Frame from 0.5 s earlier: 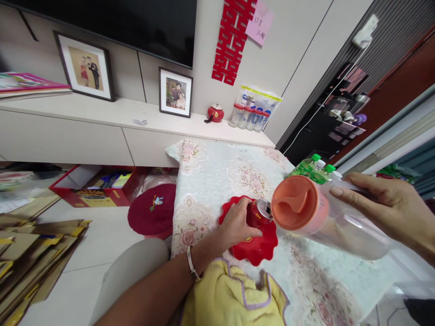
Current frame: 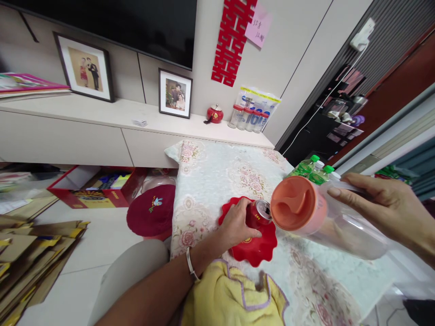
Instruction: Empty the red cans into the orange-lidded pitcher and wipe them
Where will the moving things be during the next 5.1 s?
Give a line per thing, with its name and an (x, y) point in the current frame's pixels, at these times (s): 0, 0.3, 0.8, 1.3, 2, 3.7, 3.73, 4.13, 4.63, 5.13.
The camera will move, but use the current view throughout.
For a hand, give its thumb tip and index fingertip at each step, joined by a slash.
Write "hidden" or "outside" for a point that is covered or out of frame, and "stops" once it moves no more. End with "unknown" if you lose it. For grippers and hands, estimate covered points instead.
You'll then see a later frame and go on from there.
right hand: (326, 193)/(343, 205) (326, 192)/(350, 207) (326, 194)/(348, 207) (326, 191)/(353, 205) stops

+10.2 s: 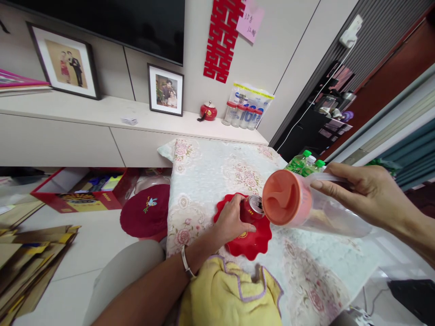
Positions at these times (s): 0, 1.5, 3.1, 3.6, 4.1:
right hand: (313, 184)/(338, 196) (312, 185)/(335, 195) (309, 183)/(325, 192) stops

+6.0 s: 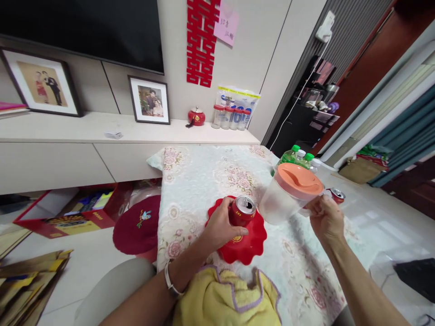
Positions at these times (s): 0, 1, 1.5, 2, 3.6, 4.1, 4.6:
red drink can: hidden (241, 214) (240, 214) (247, 220) (249, 229) (260, 238) hidden
yellow cloth with purple trim: (228, 299) (228, 299) (268, 272) (315, 240) (274, 244) (280, 224) (278, 231)
right hand: (321, 191)/(325, 209) (308, 237)/(310, 228) unknown

